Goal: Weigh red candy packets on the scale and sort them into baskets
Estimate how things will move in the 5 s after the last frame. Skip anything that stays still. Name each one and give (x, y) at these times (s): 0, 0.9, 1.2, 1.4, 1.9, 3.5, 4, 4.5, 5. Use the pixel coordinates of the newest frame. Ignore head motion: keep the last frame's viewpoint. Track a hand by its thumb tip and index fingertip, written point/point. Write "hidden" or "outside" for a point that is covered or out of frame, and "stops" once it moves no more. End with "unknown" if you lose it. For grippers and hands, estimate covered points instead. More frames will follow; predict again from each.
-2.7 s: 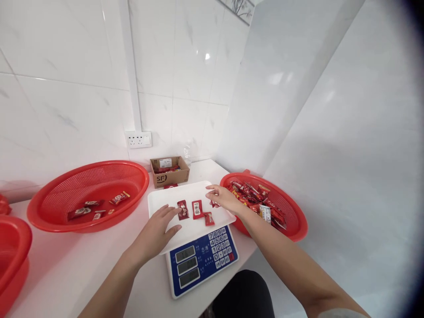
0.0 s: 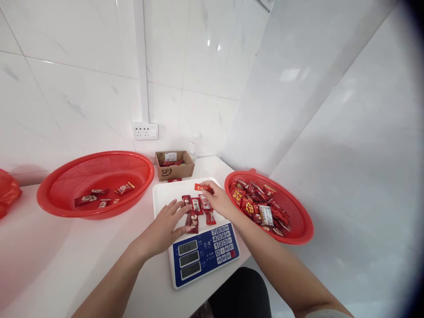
small red candy packet: (210, 218) (210, 218) (209, 218) (208, 219) (199, 217) stops
small orange-red candy packet: (202, 187) (192, 191) stops
maroon candy packet with white picture: (192, 223) (185, 212) (188, 215) (188, 216) (189, 216) (185, 212) (185, 212) (186, 216) (188, 214)
red and white candy packet: hidden (219, 200) (217, 197) (217, 197) (216, 200) (210, 210) stops
small dark red candy packet: hidden hidden hidden hidden hidden hidden (238, 185) (201, 221) (204, 224)
left hand: (189, 227)/(192, 206) (190, 224)/(190, 211) (191, 229)/(193, 217) (190, 227)/(193, 219) (192, 228)/(195, 218) (177, 207)/(179, 202) (179, 210)/(182, 203) (193, 218)/(192, 220) (192, 218)/(189, 224)
right hand: (203, 191)/(199, 186) (217, 204)/(212, 193) (212, 216)/(206, 205) (208, 220)/(201, 213) (217, 206)/(210, 197) unknown

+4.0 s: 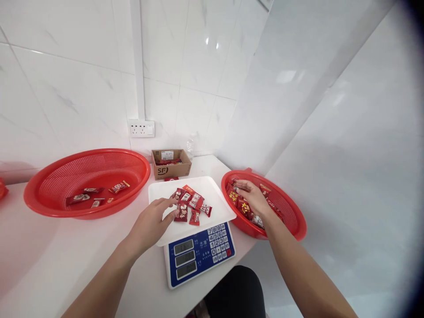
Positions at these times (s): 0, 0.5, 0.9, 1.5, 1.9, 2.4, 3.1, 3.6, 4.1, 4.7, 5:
dark red candy packet with white lettering: (176, 196) (176, 196) (176, 196) (176, 196) (176, 196) (176, 196) (176, 196) (176, 196) (180, 189) (184, 181) (186, 178)
small dark red candy packet: (235, 185) (198, 221) (200, 224) (206, 198) (205, 193) stops
left hand: (176, 209)/(178, 203) (190, 218)/(188, 219) (188, 217)/(186, 224) (176, 205)/(177, 202) (174, 205)/(176, 202) (174, 203)/(177, 199) (204, 216)/(198, 195) (214, 211)/(208, 199) (190, 196)/(189, 189) (190, 218)/(189, 194) (180, 203)/(181, 197)
right hand: (235, 191)/(234, 184) (191, 224)/(185, 206) (194, 225)/(191, 221) (206, 204)/(203, 194) (196, 209)/(191, 199) (201, 211)/(194, 204) (236, 238)/(231, 233) unknown

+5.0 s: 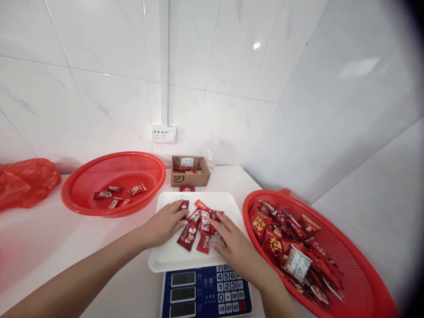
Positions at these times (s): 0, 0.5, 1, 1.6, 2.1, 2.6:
dark red candy packet with white lettering: (185, 205) (182, 210) (221, 255) (275, 245) stops
left hand: (187, 222)/(190, 214) (177, 215)/(184, 220) (210, 256)/(215, 250) (210, 252)/(213, 218) (217, 235)/(215, 220) (221, 225)/(222, 212)
right hand: (213, 242)/(208, 221) (214, 247)/(206, 228) (219, 258)/(212, 236) (267, 240)/(266, 227) (266, 241)/(264, 228) (265, 241)/(262, 228)

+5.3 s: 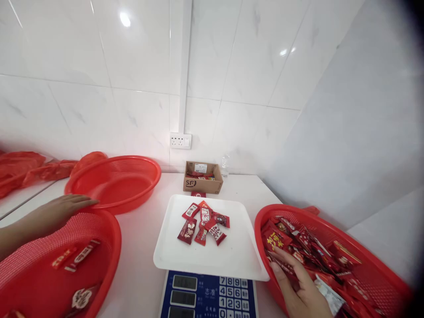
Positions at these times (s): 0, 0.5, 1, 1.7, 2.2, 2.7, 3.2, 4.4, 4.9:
red candy packet with white label: (191, 211) (191, 211) (191, 211) (191, 211) (191, 211) (192, 210) (187, 196) hidden (124, 198)
red candy packet with white print: (205, 216) (205, 216) (205, 216) (205, 216) (205, 216) (205, 216) (205, 216) (205, 216) (222, 240)
maroon candy packet with white picture: (187, 231) (187, 231) (187, 231) (196, 229) (162, 188) (158, 199) (158, 199) hidden hidden

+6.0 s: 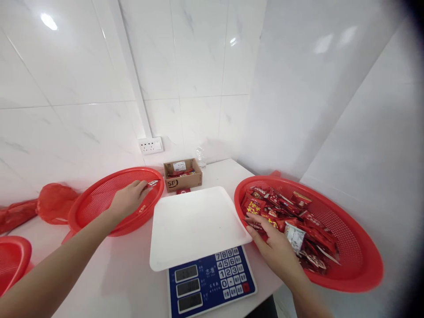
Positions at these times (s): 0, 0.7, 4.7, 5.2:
dark red candy packet with white lettering: (256, 226) (243, 227) (184, 227) (184, 227)
red and white candy packet: (152, 184) (120, 212) stops
left hand: (151, 188)/(147, 192) (169, 233)/(173, 225) (177, 238)/(187, 228) (178, 238)/(188, 228)
right hand: (250, 226)/(246, 216) (233, 228)/(234, 220) unknown

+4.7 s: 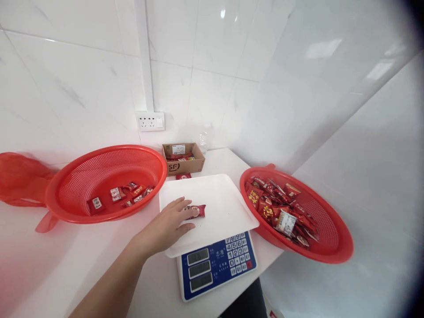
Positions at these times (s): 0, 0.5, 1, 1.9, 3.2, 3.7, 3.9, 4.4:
large plain red candy packet: hidden hidden hidden (285, 191) (210, 205) stops
left hand: (192, 224)/(200, 214) (191, 224)/(201, 214) (193, 220)/(198, 209) (192, 218)/(196, 205) (193, 222)/(197, 208) (193, 220)/(197, 206) stops

